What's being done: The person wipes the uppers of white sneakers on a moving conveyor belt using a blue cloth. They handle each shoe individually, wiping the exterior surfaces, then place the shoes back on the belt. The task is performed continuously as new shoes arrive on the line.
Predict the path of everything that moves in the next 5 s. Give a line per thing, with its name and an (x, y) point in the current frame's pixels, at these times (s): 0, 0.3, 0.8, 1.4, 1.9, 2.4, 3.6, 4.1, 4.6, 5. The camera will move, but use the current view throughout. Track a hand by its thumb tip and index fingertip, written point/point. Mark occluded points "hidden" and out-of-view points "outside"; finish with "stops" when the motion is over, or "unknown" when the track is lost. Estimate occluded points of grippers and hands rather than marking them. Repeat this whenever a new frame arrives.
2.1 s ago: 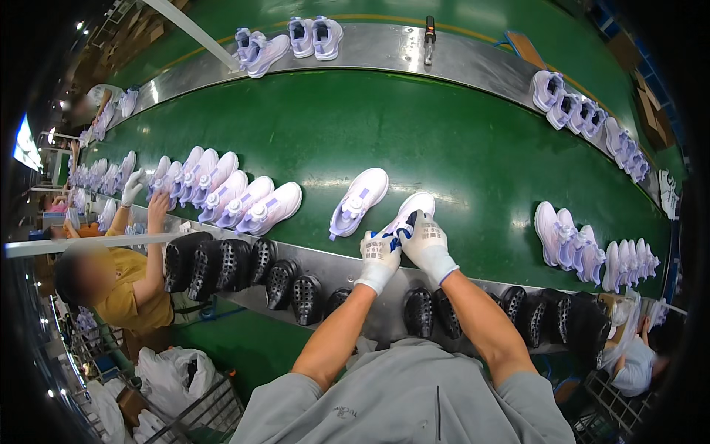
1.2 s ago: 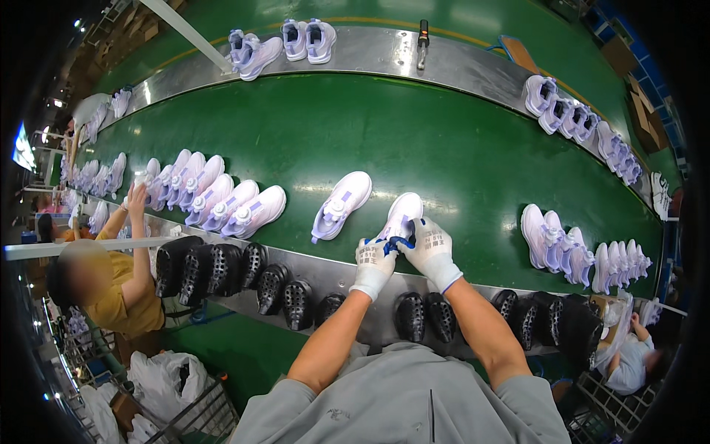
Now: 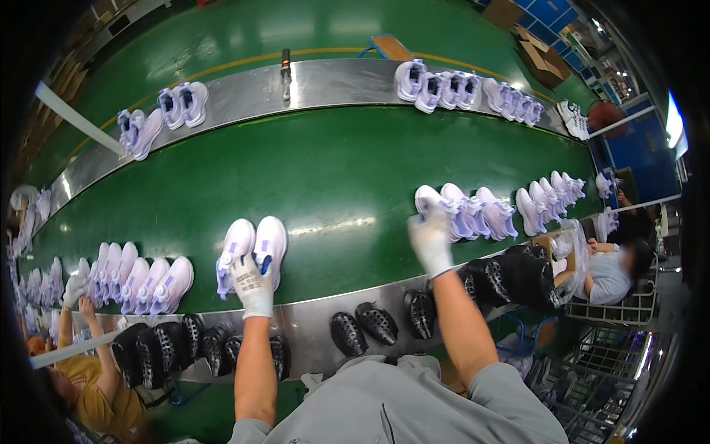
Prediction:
white and lavender sneaker: (268, 251) (271, 249) (251, 264) stops
white and lavender sneaker: (430, 204) (437, 214) (372, 230) (372, 230) (372, 230) (372, 230) (355, 233) (350, 229) (344, 228) (360, 232)
white and lavender sneaker: (459, 211) (461, 210) (405, 230) (405, 230) (404, 230) (393, 220) (385, 222) (385, 222) (385, 222) (411, 237)
black perforated shoe insert: hidden (420, 312) (420, 312) (400, 294) (406, 240) hidden hidden hidden hidden hidden
black perforated shoe insert: hidden hidden hidden hidden hidden hidden (372, 281) (357, 241) (350, 237) hidden
left hand: (269, 259)/(250, 254) (288, 272)/(274, 257) (321, 291)/(316, 280) (394, 273)/(391, 253) (400, 230)/(405, 221) (392, 227)/(390, 214) (356, 247)/(338, 222) (353, 246)/(345, 206) (347, 240)/(334, 220) (357, 247)/(345, 223)
right hand: (412, 218)/(426, 205) (455, 219)/(468, 210) (388, 329)/(404, 307) (400, 318)/(408, 312) (401, 249)/(414, 247) (392, 239)/(403, 229) (383, 295)/(395, 286) (356, 255)/(370, 235) (351, 244)/(363, 228) (409, 276)/(410, 259)

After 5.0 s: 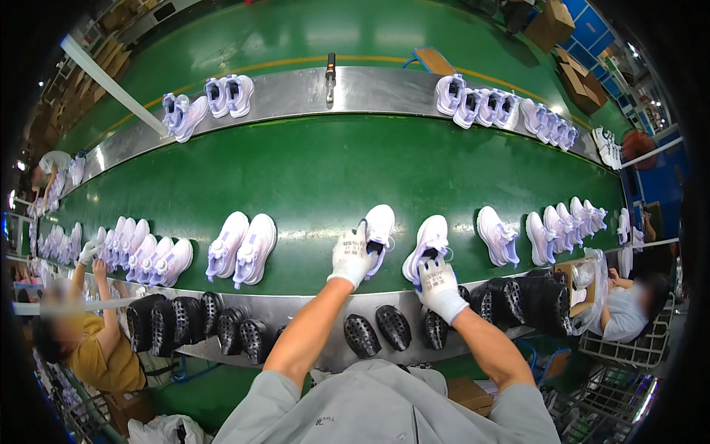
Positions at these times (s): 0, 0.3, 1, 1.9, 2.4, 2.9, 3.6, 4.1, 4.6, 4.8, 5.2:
white and lavender sneaker: (376, 236) (371, 237) (368, 247) (364, 255) (372, 251) (371, 250) (365, 249) (363, 249) (358, 249) (356, 250) (350, 249)
white and lavender sneaker: (427, 248) (403, 247) stops
left hand: (371, 251)/(362, 226) (371, 278)/(368, 262) (366, 278)/(362, 268) (363, 274)/(352, 277) (372, 269)/(368, 270) (370, 272)/(366, 273) (363, 274)/(359, 275) (361, 274)/(358, 275) (356, 274)/(353, 276) (355, 275)/(353, 277) (350, 271)/(350, 279)
right hand: (421, 287)/(424, 270) (391, 240)/(372, 227) (382, 258)/(365, 245) (379, 270)/(361, 246) (374, 260)/(381, 247) (378, 260)/(390, 252) (368, 261)/(383, 254) (365, 268)/(375, 251) (367, 270)/(361, 249) (360, 267)/(366, 254) (351, 263)/(360, 248)

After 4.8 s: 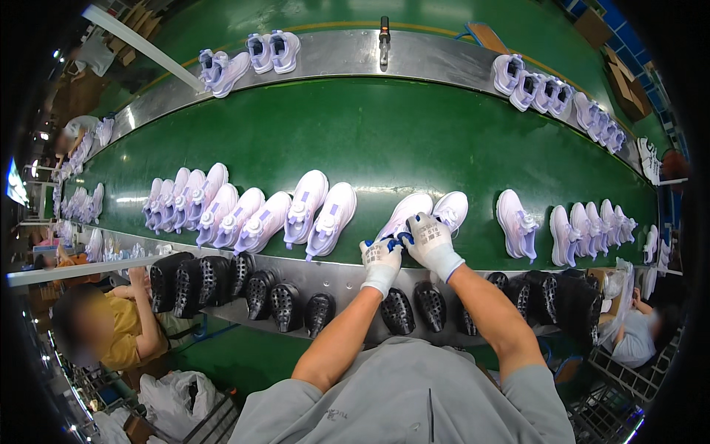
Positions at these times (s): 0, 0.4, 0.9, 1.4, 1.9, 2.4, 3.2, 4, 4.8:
white and lavender sneaker: (404, 220) (397, 219) (390, 218) (395, 218) (388, 222) stops
white and lavender sneaker: (446, 219) (446, 219) (446, 219) (446, 219) (446, 219) (425, 220) (425, 227) (415, 223) (409, 222)
left hand: (397, 245)/(394, 247) (393, 241)/(392, 249) (392, 243)/(387, 246) (392, 246)/(388, 248) (390, 247)/(375, 238) (416, 259)/(413, 242) (417, 254)/(415, 248) (407, 249)/(404, 252) (402, 249)/(397, 249)
right hand: (405, 238)/(412, 225) (397, 233)/(407, 218) (400, 238)/(404, 217) (399, 238)/(409, 219) (442, 241)/(448, 220) (444, 233)/(427, 213) (430, 243)/(415, 225) (412, 237)/(425, 230) (410, 236)/(420, 222)

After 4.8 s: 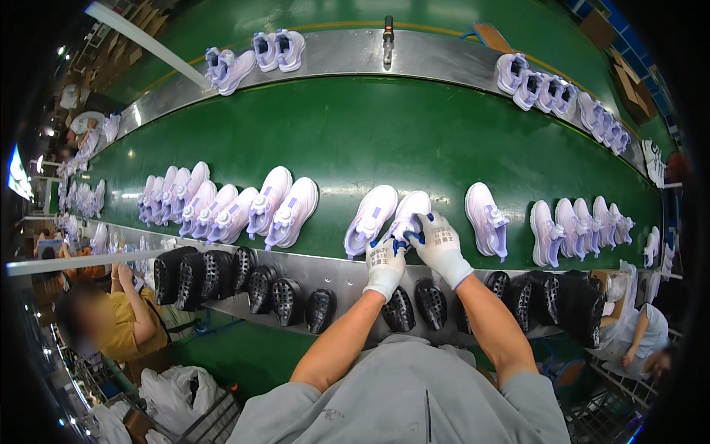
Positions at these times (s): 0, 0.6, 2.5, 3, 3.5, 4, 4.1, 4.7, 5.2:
white and lavender sneaker: (371, 220) (371, 220) (371, 220) (358, 204) (343, 211) stops
white and lavender sneaker: (407, 220) (403, 221) (394, 219) (381, 219) (370, 221) stops
white and lavender sneaker: (486, 220) (486, 220) (486, 220) (486, 220) (484, 209) (467, 211) stops
white and lavender sneaker: (544, 233) (544, 233) (544, 233) (544, 233) (526, 222) (492, 225) stops
black perforated shoe insert: hidden hidden hidden hidden (487, 308) (487, 308) (487, 308) (494, 269) (498, 234)
left hand: (401, 247)/(396, 247) (399, 246)/(396, 248) (384, 246)/(381, 243) (356, 223)/(336, 203) (465, 252)/(470, 242) (426, 264)/(427, 249) (428, 271)/(429, 254) (491, 232)/(501, 206) (494, 229)/(505, 198)
right hand: (408, 234)/(418, 220) (403, 235)/(411, 224) (387, 233)/(399, 217) (436, 242)/(448, 216) (516, 236)/(526, 235) (438, 333)/(456, 324) (443, 333)/(457, 327) (498, 284)/(502, 286) (499, 247)/(513, 236)

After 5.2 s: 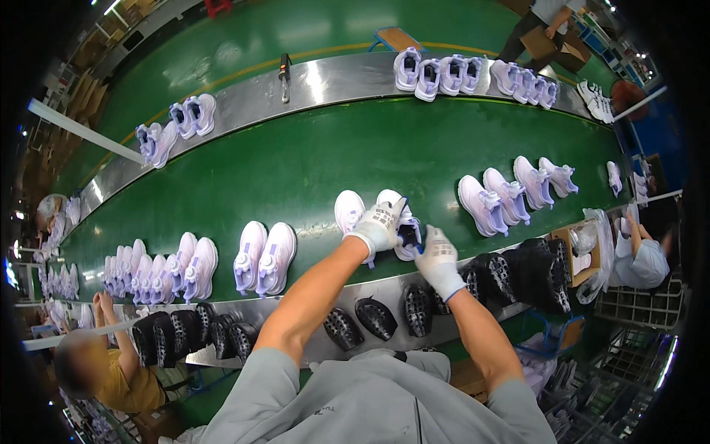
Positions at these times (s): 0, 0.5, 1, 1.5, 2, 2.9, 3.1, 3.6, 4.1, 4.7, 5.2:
white and lavender sneaker: (352, 219) (352, 219) (352, 219) (367, 226) (360, 231) (357, 224) (359, 224) (366, 226) (363, 229) (377, 233) (376, 232)
black perforated shoe insert: (408, 233) (405, 229) (395, 227) hidden hidden hidden hidden hidden hidden hidden hidden
black perforated shoe insert: hidden (376, 317) (376, 317) (381, 313) (357, 301) (374, 233) (374, 228) hidden hidden hidden hidden
left hand: (400, 230)/(403, 196) (396, 227)/(393, 203) (393, 210)/(387, 202) (367, 267)/(360, 250) (341, 281)/(349, 268) (364, 247)/(350, 210) (369, 237)/(346, 212) (370, 244)/(356, 225) (369, 264)/(372, 254) (383, 250)/(374, 253) (373, 251)/(364, 254)
right hand: (413, 246)/(427, 230) (402, 235)/(416, 228) (394, 237)/(410, 228) (377, 318)/(390, 299) (360, 325)/(371, 307) (373, 241)/(382, 216) (373, 235)/(382, 219) (412, 259)/(410, 245) (374, 231)/(359, 219) (394, 239)/(377, 221) (383, 253)/(385, 239)

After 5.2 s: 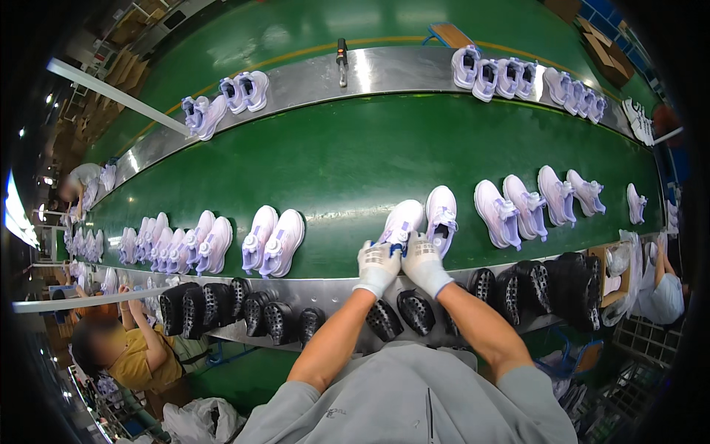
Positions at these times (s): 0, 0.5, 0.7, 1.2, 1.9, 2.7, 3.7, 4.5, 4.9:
white and lavender sneaker: (399, 228) (396, 226) (396, 227) (396, 226) (397, 227) (397, 226) (388, 217) (382, 220) (382, 220)
white and lavender sneaker: (440, 220) (440, 220) (440, 220) (440, 220) (440, 220) (440, 220) (434, 222) (435, 231) (434, 232)
left hand: (395, 248)/(387, 249) (392, 251)/(387, 253) (393, 252)/(388, 254) (394, 253)/(389, 255) (395, 254)/(390, 254) (391, 252)/(390, 254) (403, 227)/(399, 215) (436, 248)/(425, 250) (428, 255)/(422, 255)
right hand: (406, 251)/(410, 237) (409, 263)/(401, 234) (396, 244)/(401, 228) (396, 242)/(406, 231) (389, 239)/(403, 234) (393, 241)/(405, 229) (456, 223)/(437, 204) (441, 249)/(426, 236) (447, 265)/(436, 236)

